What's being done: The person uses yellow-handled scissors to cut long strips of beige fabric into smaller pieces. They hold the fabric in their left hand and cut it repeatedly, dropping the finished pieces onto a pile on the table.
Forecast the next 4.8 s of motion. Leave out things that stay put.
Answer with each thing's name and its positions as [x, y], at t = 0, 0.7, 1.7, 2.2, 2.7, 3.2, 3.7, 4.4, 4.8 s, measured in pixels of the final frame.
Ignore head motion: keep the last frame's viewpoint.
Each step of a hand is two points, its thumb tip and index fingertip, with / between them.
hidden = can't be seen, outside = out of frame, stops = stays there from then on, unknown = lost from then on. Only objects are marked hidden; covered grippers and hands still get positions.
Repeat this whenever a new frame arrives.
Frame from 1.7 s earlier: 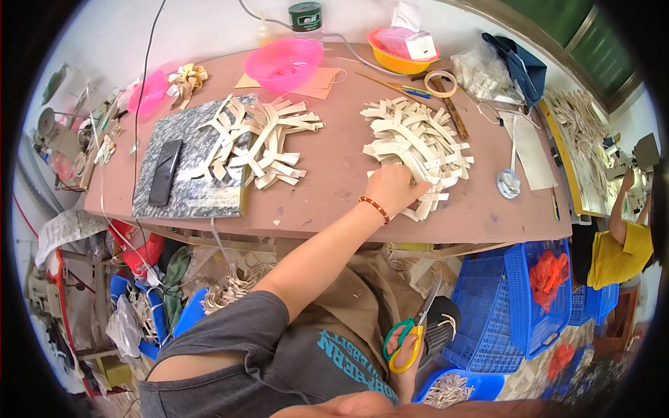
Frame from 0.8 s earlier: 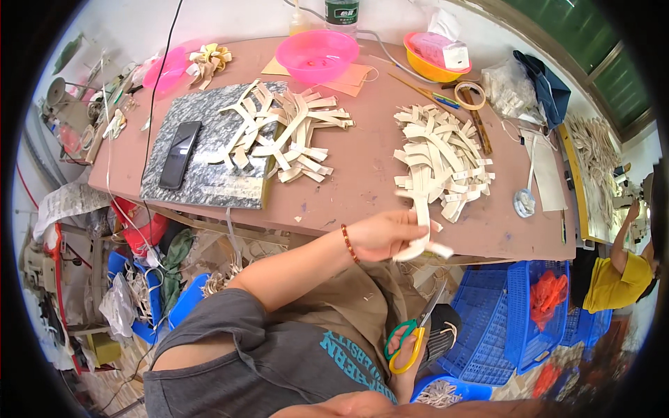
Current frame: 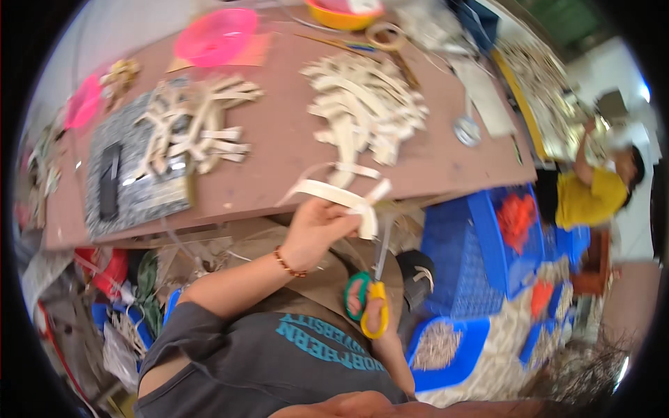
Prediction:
yellow and green handled scissors: [374, 282] [373, 292] [370, 298] stops
beige branched fabric strap: [337, 194] [343, 206] [349, 210] [352, 214] [354, 214] [357, 219] [360, 218] [360, 222] [367, 219]
left hand: [355, 221]/[358, 206] [363, 235]/[366, 217] [367, 239]/[374, 231] [372, 242]/[378, 234] [371, 250]/[378, 240] [370, 261]/[377, 249] [368, 253]/[374, 249] [362, 263]/[364, 258] [371, 243]/[380, 230]
right hand: [374, 299]/[352, 292] [373, 314]/[353, 301] [362, 314]/[355, 313] [385, 319]/[356, 308] [372, 323]/[361, 321] [372, 321]/[364, 321] [370, 321]/[365, 321] [368, 321]/[364, 320] [370, 316]/[362, 315]

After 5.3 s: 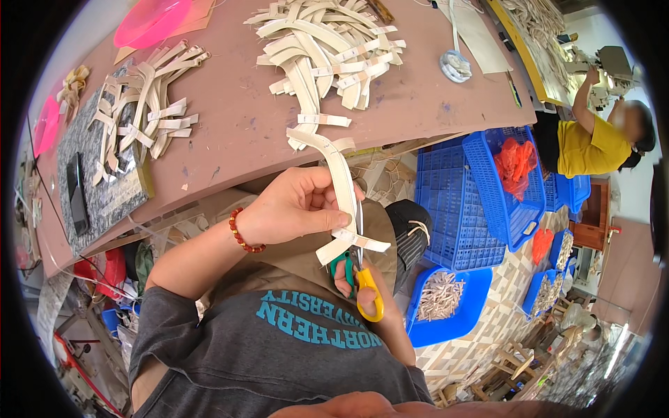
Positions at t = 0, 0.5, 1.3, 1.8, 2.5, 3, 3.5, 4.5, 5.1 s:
beige branched fabric strap: [343, 186] [341, 187] [346, 201] [343, 208] [331, 223] [331, 234] [322, 241] [340, 233] [335, 237]
left hand: [348, 222]/[362, 200] [345, 225]/[360, 203] [344, 222]/[359, 202] [341, 227]/[358, 205] [330, 206]/[341, 192] [323, 218]/[319, 214] [318, 226]/[315, 222] [350, 215]/[343, 183] [352, 220]/[342, 184]
right hand: [369, 294]/[342, 277] [347, 287]/[343, 284] [343, 287]/[335, 275] [344, 287]/[339, 280] [336, 291]/[341, 287] [330, 294]/[342, 278] [331, 297]/[357, 274] [349, 287]/[340, 273] [361, 287]/[342, 277]

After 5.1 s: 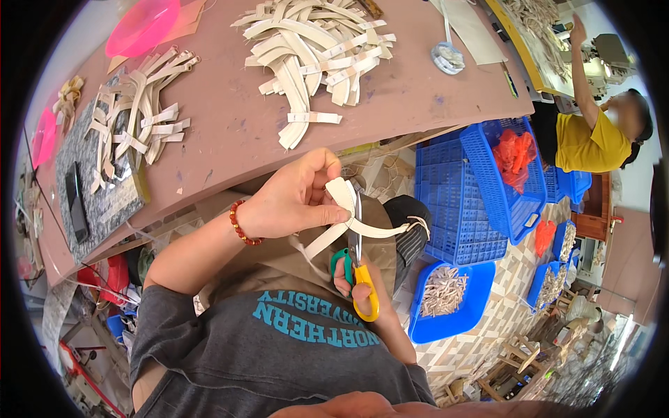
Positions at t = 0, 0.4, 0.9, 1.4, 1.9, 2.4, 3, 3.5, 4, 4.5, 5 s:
yellow and green handled scissors: [356, 263] [356, 267] [357, 267] [363, 252] [361, 254] [355, 250] [352, 258] [355, 262] [357, 269] [358, 273] [360, 275]
beige branched fabric strap: [329, 235] [322, 235] [321, 243] [138, 116] [132, 113] stops
beige branched fabric strap: hidden hidden hidden hidden [293, 59] [264, 134] [300, 162] [303, 168] [305, 170] [313, 177] [314, 178]
left hand: [345, 218]/[333, 182] [339, 221]/[330, 188] [337, 234]/[333, 198] [131, 109]/[129, 75] [308, 113]/[289, 84] [272, 151]/[280, 139] [326, 176]/[329, 167] [330, 185]/[336, 176] [328, 190]/[337, 182] [335, 201]/[344, 195] [335, 209]/[346, 202]
right hand: [357, 285]/[339, 275] [342, 286]/[342, 284] [346, 286]/[341, 281] [353, 268]/[349, 269] [355, 270]/[345, 268] [347, 268]/[340, 265] [343, 277]/[336, 268] [357, 288]/[339, 274] [347, 293]/[344, 289] [368, 301]/[342, 291] [370, 304]/[346, 296]

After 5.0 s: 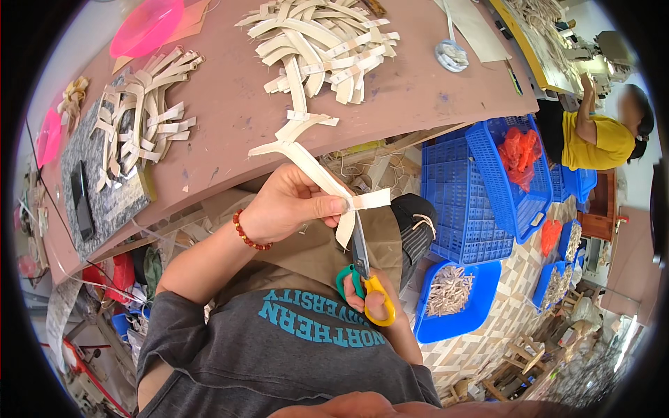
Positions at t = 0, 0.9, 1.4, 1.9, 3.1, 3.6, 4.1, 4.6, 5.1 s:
beige branched fabric strap: [319, 175] [324, 173] [321, 173] [269, 214] [268, 222] [268, 221] [266, 223] [268, 223] [309, 179]
left hand: [340, 205]/[350, 199] [338, 227]/[349, 216] [341, 226]/[355, 213] [324, 230]/[324, 244] [317, 240]/[310, 240] [315, 231]/[306, 234] [311, 233]/[304, 236] [315, 238]/[307, 239] [334, 219]/[334, 168]
right hand: [374, 301]/[351, 293] [360, 293]/[360, 292] [351, 295]/[357, 280] [345, 291]/[375, 270] [356, 303]/[354, 290] [342, 286]/[377, 265] [341, 287]/[375, 270] [346, 305]/[359, 279] [346, 295]/[352, 280]

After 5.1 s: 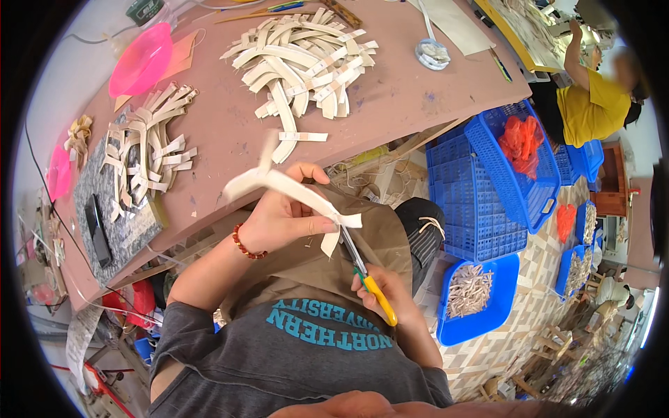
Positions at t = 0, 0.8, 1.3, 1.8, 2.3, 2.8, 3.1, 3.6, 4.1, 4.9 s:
beige branched fabric strap: [303, 194] [330, 190] [329, 192] [329, 196] [330, 191] [342, 208] [342, 210] [348, 222] [346, 226] [329, 233]
left hand: [331, 229]/[327, 181] [338, 225]/[336, 197] [337, 229]/[335, 198] [339, 233]/[336, 198] [331, 205]/[341, 184] [344, 227]/[353, 204] [343, 230]/[352, 204] [336, 216]/[342, 199] [338, 220]/[346, 206] [319, 217]/[324, 203]
right hand: [353, 302]/[359, 287] [377, 296]/[343, 282] [374, 303]/[346, 283] [359, 296]/[356, 291] [358, 293]/[357, 289] [372, 296]/[347, 274] [365, 295]/[353, 286] [364, 295]/[350, 284] [365, 295]/[358, 294] [343, 299]/[351, 288]

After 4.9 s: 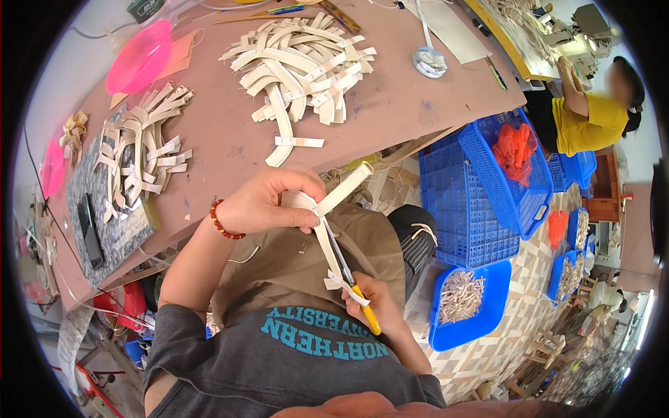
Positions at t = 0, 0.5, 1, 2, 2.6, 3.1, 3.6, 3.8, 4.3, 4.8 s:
yellow and green handled scissors: [350, 282] [354, 287] [361, 290] [364, 290] [367, 283] [369, 287] [369, 286] [371, 287] [370, 285] [374, 257]
beige branched fabric strap: [325, 239] [334, 251] [341, 251] [341, 273] [350, 254] [336, 269] [334, 263] [333, 262] [332, 264] [168, 186]
left hand: [315, 223]/[321, 209] [320, 239]/[313, 234] [327, 237]/[317, 233] [328, 249]/[325, 253] [349, 227]/[343, 197] [349, 243]/[345, 209] [345, 247]/[343, 214] [345, 248]/[344, 214] [343, 252]/[346, 219] [150, 162]/[149, 130]
right hand: [337, 305]/[345, 294] [338, 312]/[356, 290] [342, 312]/[362, 292] [346, 321]/[364, 298] [362, 307]/[353, 288] [382, 318]/[355, 299] [361, 307]/[360, 304] [363, 306]/[361, 305] [361, 307]/[358, 302] [395, 270]/[359, 273]

